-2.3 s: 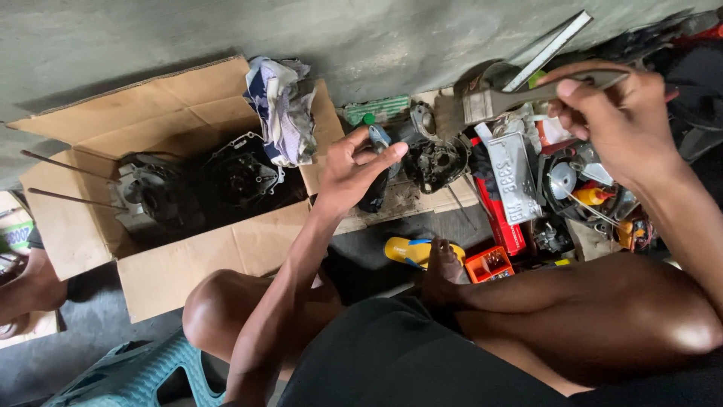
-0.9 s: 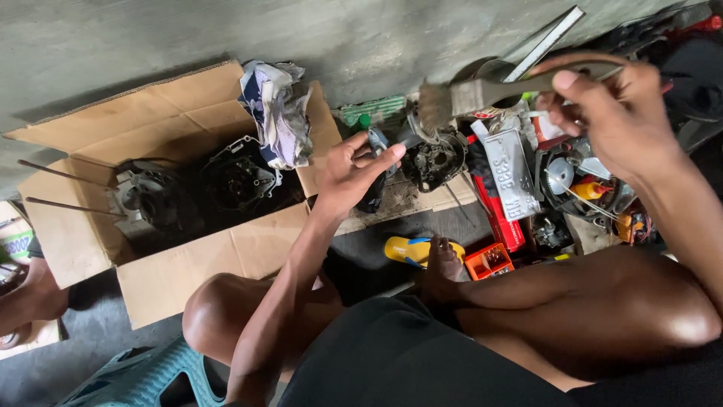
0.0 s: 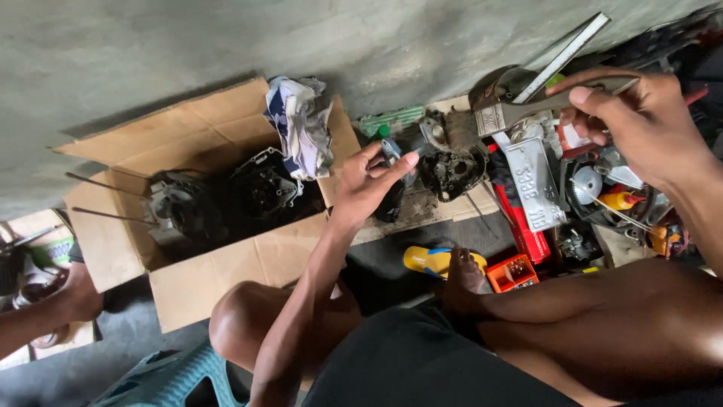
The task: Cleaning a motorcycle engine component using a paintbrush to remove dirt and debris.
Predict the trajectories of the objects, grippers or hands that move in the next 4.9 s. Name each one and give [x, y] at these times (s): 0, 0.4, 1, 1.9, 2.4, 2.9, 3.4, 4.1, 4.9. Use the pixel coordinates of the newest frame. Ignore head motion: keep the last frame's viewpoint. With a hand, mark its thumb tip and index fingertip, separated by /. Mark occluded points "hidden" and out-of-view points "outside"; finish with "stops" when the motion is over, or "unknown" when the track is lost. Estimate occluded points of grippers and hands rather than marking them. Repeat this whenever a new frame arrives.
paintbrush with dark handle: [537, 105] [516, 121] [498, 154] [497, 138] [501, 132] [507, 128] [511, 127] [543, 106] [530, 110]
flanged metal intake pipe: [413, 142] [419, 152] [437, 167] [419, 158] [415, 154] [414, 151] [417, 150] [416, 147] [409, 142]
left hand: [413, 165]/[406, 153] [417, 173]/[408, 173] [435, 184]/[424, 190] [420, 168]/[408, 173] [413, 166]/[403, 164] [416, 163]/[405, 158] [413, 164]/[405, 156] [412, 163]/[404, 150] [407, 157]/[403, 150]
right hand: [575, 100]/[556, 90] [551, 113]/[530, 105] [509, 155]/[496, 146] [530, 136]/[507, 127] [535, 131]/[512, 119] [541, 124]/[516, 110] [549, 120]/[523, 106] [571, 105]/[555, 89] [559, 115]/[543, 92]

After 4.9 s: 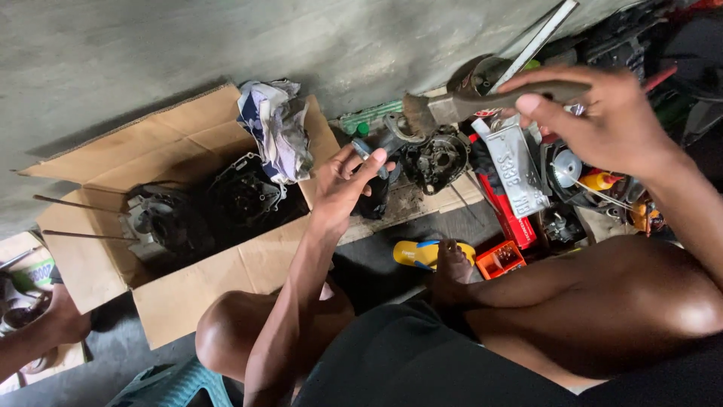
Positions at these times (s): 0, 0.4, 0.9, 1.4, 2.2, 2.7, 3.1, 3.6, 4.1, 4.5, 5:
paintbrush with dark handle: [497, 102] [503, 97] [488, 107] [496, 114] [535, 86] [499, 107] [498, 114] [531, 83] [536, 80] [523, 76] [495, 85]
right hand: [526, 106]/[509, 84] [530, 106]/[513, 81] [526, 113]/[504, 89] [533, 123]/[514, 98] [565, 100]/[554, 74] [531, 129]/[520, 116] [528, 129]/[520, 95] [564, 82]/[554, 63] [576, 57]/[560, 57] [557, 57]/[545, 55] [529, 64]/[514, 68]

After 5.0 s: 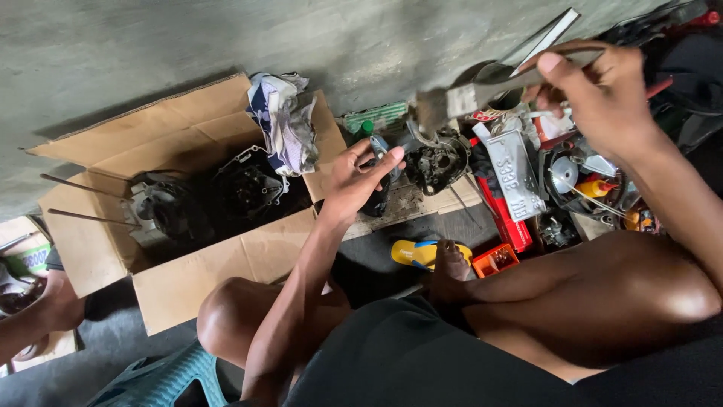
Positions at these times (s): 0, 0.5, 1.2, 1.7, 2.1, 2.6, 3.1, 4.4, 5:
paintbrush with dark handle: [508, 85] [496, 94] [530, 73] [511, 95] [513, 97] [516, 95] [526, 82] [514, 82] [505, 85]
right hand: [543, 65]/[528, 69] [533, 73]/[522, 77] [567, 59]/[552, 58] [552, 72]/[537, 73] [555, 71]/[542, 72] [549, 73]/[539, 73] [554, 69]/[543, 67] [547, 65]/[533, 66] [545, 63]/[527, 74]

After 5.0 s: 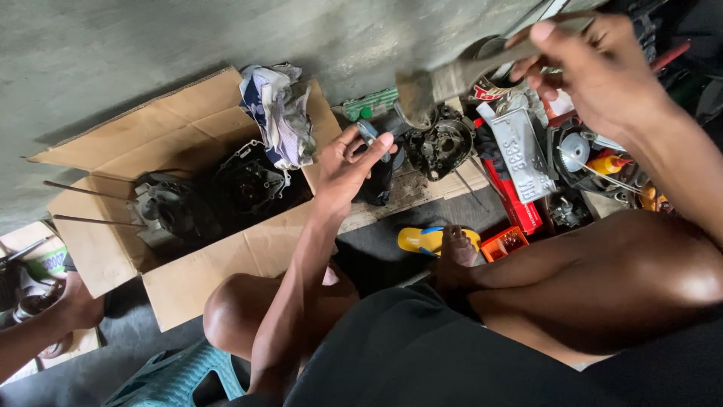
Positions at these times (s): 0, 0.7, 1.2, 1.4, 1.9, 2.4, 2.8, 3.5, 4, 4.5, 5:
paintbrush with dark handle: [495, 62] [502, 54] [505, 55] [501, 69] [512, 65] [512, 65] [510, 67] [493, 82] [500, 75] [505, 60] [510, 49]
right hand: [535, 35]/[517, 49] [543, 31]/[524, 36] [543, 34]/[527, 37] [535, 45]/[520, 48] [542, 47]/[532, 43] [546, 43]/[535, 45] [540, 50]/[535, 47] [529, 59]/[515, 61] [535, 53]/[521, 51] [537, 42]/[525, 41] [540, 41]/[528, 30]

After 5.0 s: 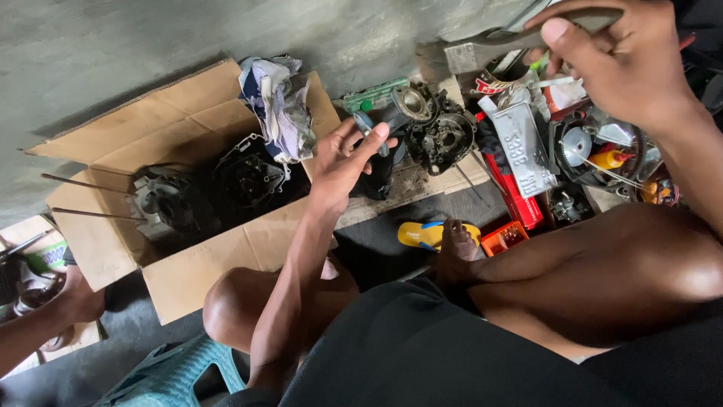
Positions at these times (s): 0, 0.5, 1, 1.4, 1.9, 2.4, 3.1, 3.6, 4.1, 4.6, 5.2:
paintbrush with dark handle: [517, 42] [497, 66] [503, 63] [510, 56] [527, 36] [500, 65] [532, 55] [525, 61] [547, 35] [554, 35] [542, 42]
flanged metal intake pipe: [391, 116] [391, 114] [388, 115] [388, 115] [388, 115] [390, 116] [383, 113] [381, 111] [383, 112] [374, 109] [369, 102]
left hand: [386, 131]/[382, 124] [382, 128]/[381, 126] [381, 129]/[382, 126] [383, 134]/[378, 119] [384, 131]/[381, 117] [382, 131]/[381, 127] [381, 136]/[376, 102] [381, 137]/[370, 100] [384, 139]/[373, 98] [375, 135]/[364, 93] [362, 126]/[362, 99]
right hand: [549, 33]/[536, 21] [539, 52]/[521, 36] [543, 50]/[529, 42] [548, 31]/[531, 37] [566, 19]/[553, 27] [545, 40]/[529, 39] [583, 24]/[563, 24] [563, 39]/[556, 31] [586, 23]/[572, 14] [590, 39]/[580, 10] [573, 58]/[567, 19]

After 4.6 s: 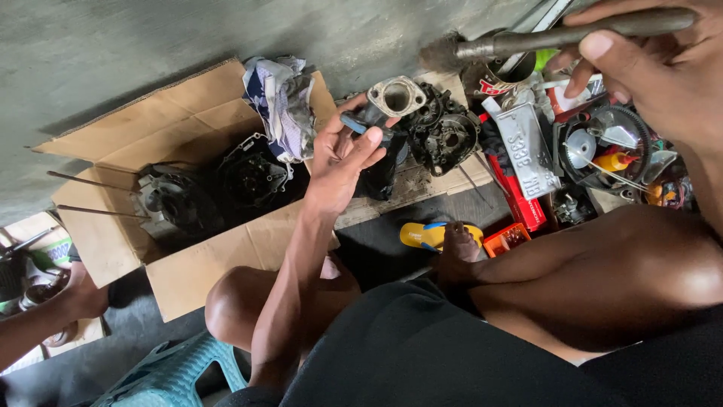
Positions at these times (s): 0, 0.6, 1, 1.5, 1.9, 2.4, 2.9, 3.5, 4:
paintbrush with dark handle: [556, 37] [544, 44] [531, 60] [532, 66] [532, 71] [535, 74] [541, 84] [542, 88] [555, 64]
flanged metal intake pipe: [376, 111] [371, 104] [373, 106] [377, 108] [379, 108] [382, 110] [386, 112] [393, 116] [387, 111]
left hand: [377, 136]/[367, 95] [364, 127]/[365, 101] [363, 128]/[361, 131] [369, 130]/[370, 120] [371, 132]/[373, 108] [375, 133]/[374, 110] [379, 136]/[381, 111] [388, 140]/[382, 104] [382, 137]/[377, 102]
right hand: [592, 41]/[582, 12] [576, 60]/[569, 22] [562, 81]/[553, 38] [560, 84]/[550, 45] [561, 87]/[552, 51] [559, 95]/[549, 61] [562, 103]/[550, 68] [570, 98]/[555, 64] [578, 82]/[566, 52]

